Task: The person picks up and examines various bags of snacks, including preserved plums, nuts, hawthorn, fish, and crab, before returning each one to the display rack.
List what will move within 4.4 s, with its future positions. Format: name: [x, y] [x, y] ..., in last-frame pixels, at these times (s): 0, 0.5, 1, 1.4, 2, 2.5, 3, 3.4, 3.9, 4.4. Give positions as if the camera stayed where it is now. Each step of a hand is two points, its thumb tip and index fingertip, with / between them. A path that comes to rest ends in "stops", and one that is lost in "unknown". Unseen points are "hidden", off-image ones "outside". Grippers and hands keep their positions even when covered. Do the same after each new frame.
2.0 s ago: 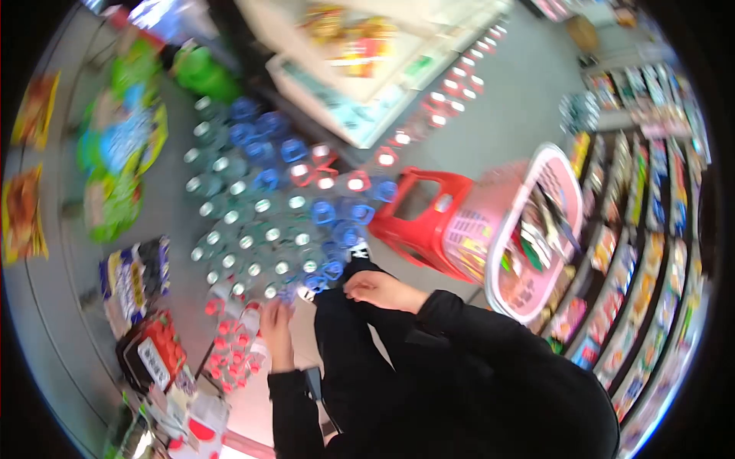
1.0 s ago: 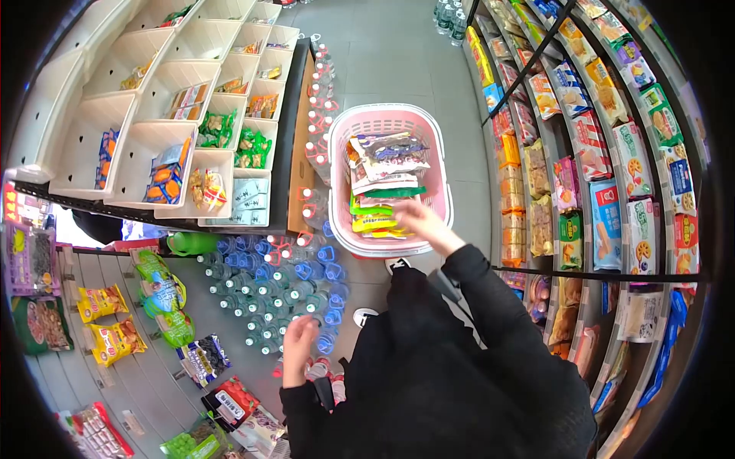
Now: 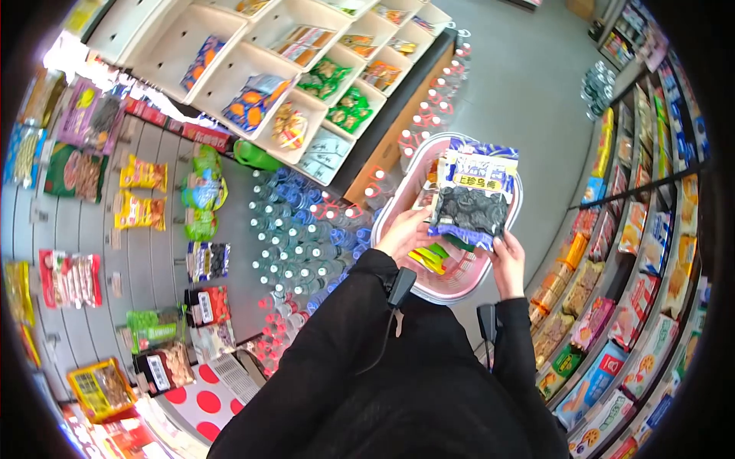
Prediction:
blue and yellow bag of black plums: [474, 195] [313, 246] [235, 321] [230, 325] [242, 291] [243, 280] [226, 266] [221, 264] [216, 266] [207, 262]
left hand: [428, 210]/[434, 215] [296, 320]/[304, 308] [233, 368]/[237, 365] [231, 362]/[234, 355] [223, 307]/[230, 304] [230, 294]/[236, 291] [216, 280]/[223, 284] [211, 279]/[218, 281] [208, 280]/[215, 283] [221, 279]/[221, 282]
right hand: [496, 241]/[497, 225] [379, 302]/[372, 287] [263, 351]/[258, 343] [241, 329]/[246, 333] [254, 275]/[258, 279] [250, 262]/[254, 264] [235, 251]/[237, 252] [232, 248]/[232, 248] [227, 248]/[228, 249] [242, 257]/[244, 249]

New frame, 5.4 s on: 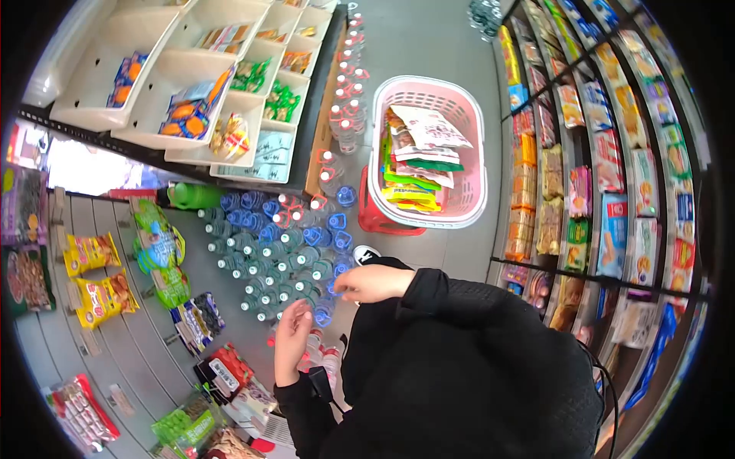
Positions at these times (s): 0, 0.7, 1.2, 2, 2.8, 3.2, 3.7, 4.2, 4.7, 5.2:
white sour plum pouch: [431, 127] [431, 127] [434, 128] [306, 169] [249, 404] [259, 388] [264, 353] [283, 341] [265, 363] [281, 386]
left hand: [307, 316]/[302, 301] [380, 268]/[376, 252] [418, 179]/[417, 178] [327, 232]/[307, 205] [274, 435]/[259, 421] [279, 413]/[271, 399] [283, 375]/[277, 362] [294, 358]/[291, 348] [283, 380]/[280, 370] [298, 398]/[296, 392]
right hand: [346, 299]/[340, 292] [448, 154]/[440, 155] [450, 144]/[444, 144] [403, 203]/[380, 187] [283, 398]/[279, 394] [288, 382]/[288, 380] [291, 339]/[291, 339] [305, 321]/[306, 320] [283, 344]/[285, 343] [288, 365]/[295, 358]

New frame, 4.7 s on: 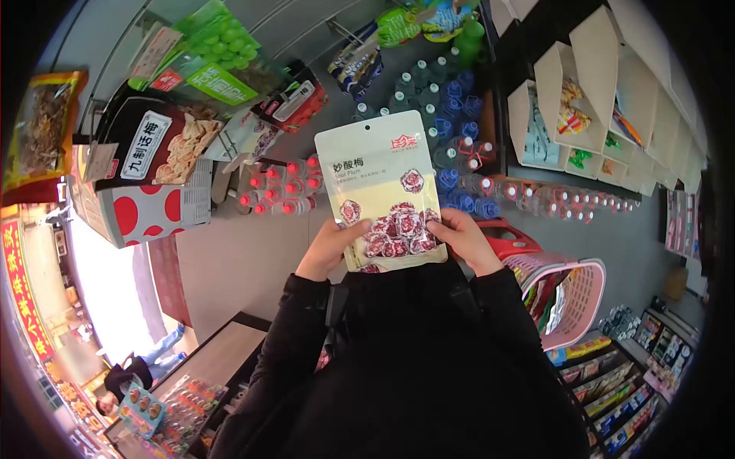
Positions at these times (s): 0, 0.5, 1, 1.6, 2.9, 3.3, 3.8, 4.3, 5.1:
white sour plum pouch: [382, 193] [308, 189] [269, 175] [261, 174] [263, 151] [252, 148] stops
left hand: [365, 223]/[368, 209] [294, 213]/[300, 206] [260, 200]/[264, 194] [252, 200]/[255, 193] [247, 175]/[250, 176] [309, 207]/[314, 203] [399, 243]/[408, 224] [534, 300]/[538, 287] [563, 287]/[560, 281]
right hand: [428, 225]/[423, 222] [349, 201]/[358, 206] [307, 177]/[313, 183] [300, 177]/[305, 182] [297, 181]/[304, 166] [337, 208]/[337, 204] [438, 257]/[437, 248] [559, 302]/[564, 297] [559, 322]/[554, 321]

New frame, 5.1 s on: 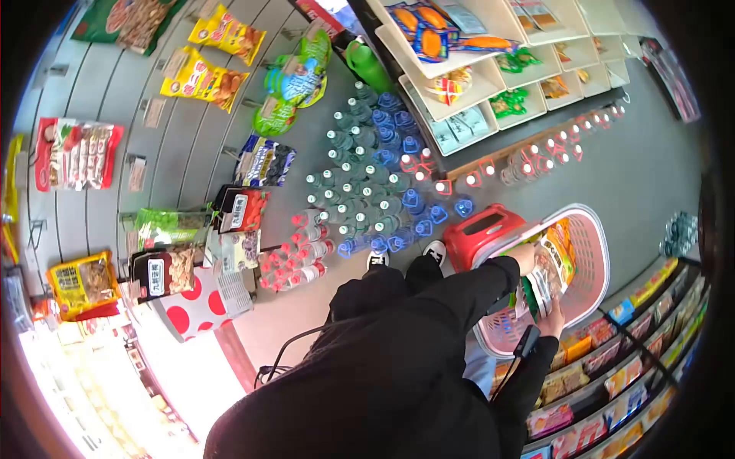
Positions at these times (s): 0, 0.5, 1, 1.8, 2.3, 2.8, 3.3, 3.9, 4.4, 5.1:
orange bag of preserved plums: [551, 264] [563, 270] [330, 205] [182, 276] [188, 275] [235, 234] [253, 218] [179, 189] [177, 180] [186, 176]
left hand: [535, 260]/[532, 253] [532, 257]/[523, 267] [327, 257]/[343, 246] [209, 310]/[212, 299] [215, 307]/[219, 298] [252, 277]/[260, 268] [267, 263]/[275, 254] [206, 224]/[210, 214] [190, 215]/[195, 206] [196, 212]/[199, 203]
right hand: [557, 297]/[553, 296] [575, 312]/[580, 311] [416, 278]/[435, 247] [228, 293]/[231, 283] [230, 288]/[231, 278] [278, 258]/[282, 246] [296, 241]/[299, 229] [214, 183]/[217, 177] [209, 174]/[211, 167] [212, 171]/[215, 164]

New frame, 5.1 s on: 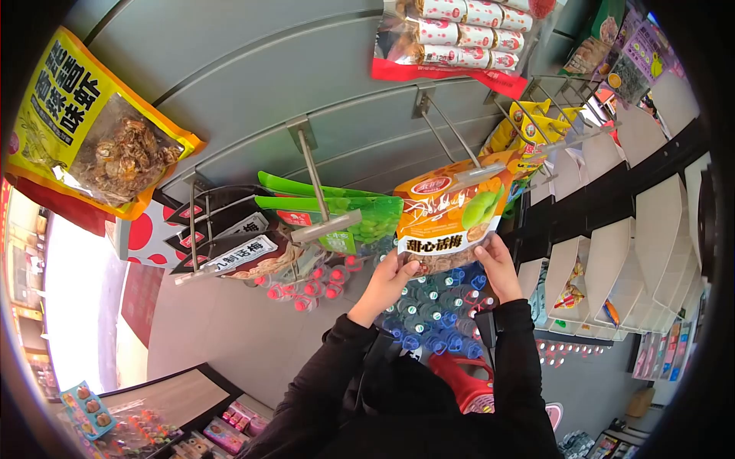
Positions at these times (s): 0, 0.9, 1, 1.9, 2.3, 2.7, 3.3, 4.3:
orange bag of preserved plums: [450, 216] [458, 215] [456, 216] [457, 222] [458, 223] [449, 217] [423, 171] [423, 171]
left hand: [417, 262]/[419, 249] [424, 264]/[426, 246] [422, 266]/[426, 246] [424, 270]/[428, 250] [430, 266]/[433, 251] [421, 252]/[423, 242] [410, 226]/[395, 211] [447, 384]/[447, 375]
right hand: [477, 247]/[476, 239] [486, 249]/[488, 245] [486, 249]/[489, 246] [488, 252]/[490, 243] [497, 257]/[498, 240] [487, 246]/[487, 231] [467, 225]/[478, 204] [466, 439]/[469, 431]

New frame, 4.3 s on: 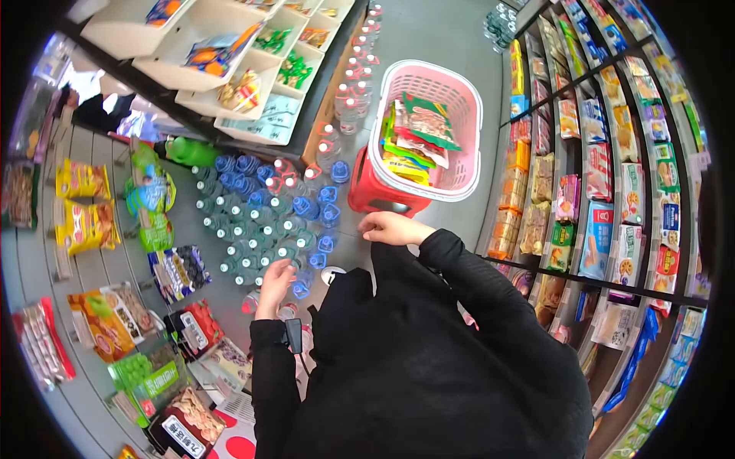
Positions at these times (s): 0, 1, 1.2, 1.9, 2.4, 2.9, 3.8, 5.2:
green bag of mixed nuts: [430, 122] [449, 92] [450, 76] [216, 182] [161, 370] [78, 348] [47, 220] hidden
left hand: [291, 266]/[291, 260] [408, 138]/[405, 142] [404, 109]/[413, 121] [249, 211]/[236, 185] [202, 369]/[188, 346] [112, 358]/[103, 343] [57, 250]/[59, 245] unknown
right hand: [368, 236]/[363, 229] [459, 126]/[455, 124] [473, 122]/[466, 116] [380, 142]/[344, 132] [226, 322]/[218, 314] [130, 297]/[124, 289] [107, 174]/[104, 180] [29, 142]/[30, 145]

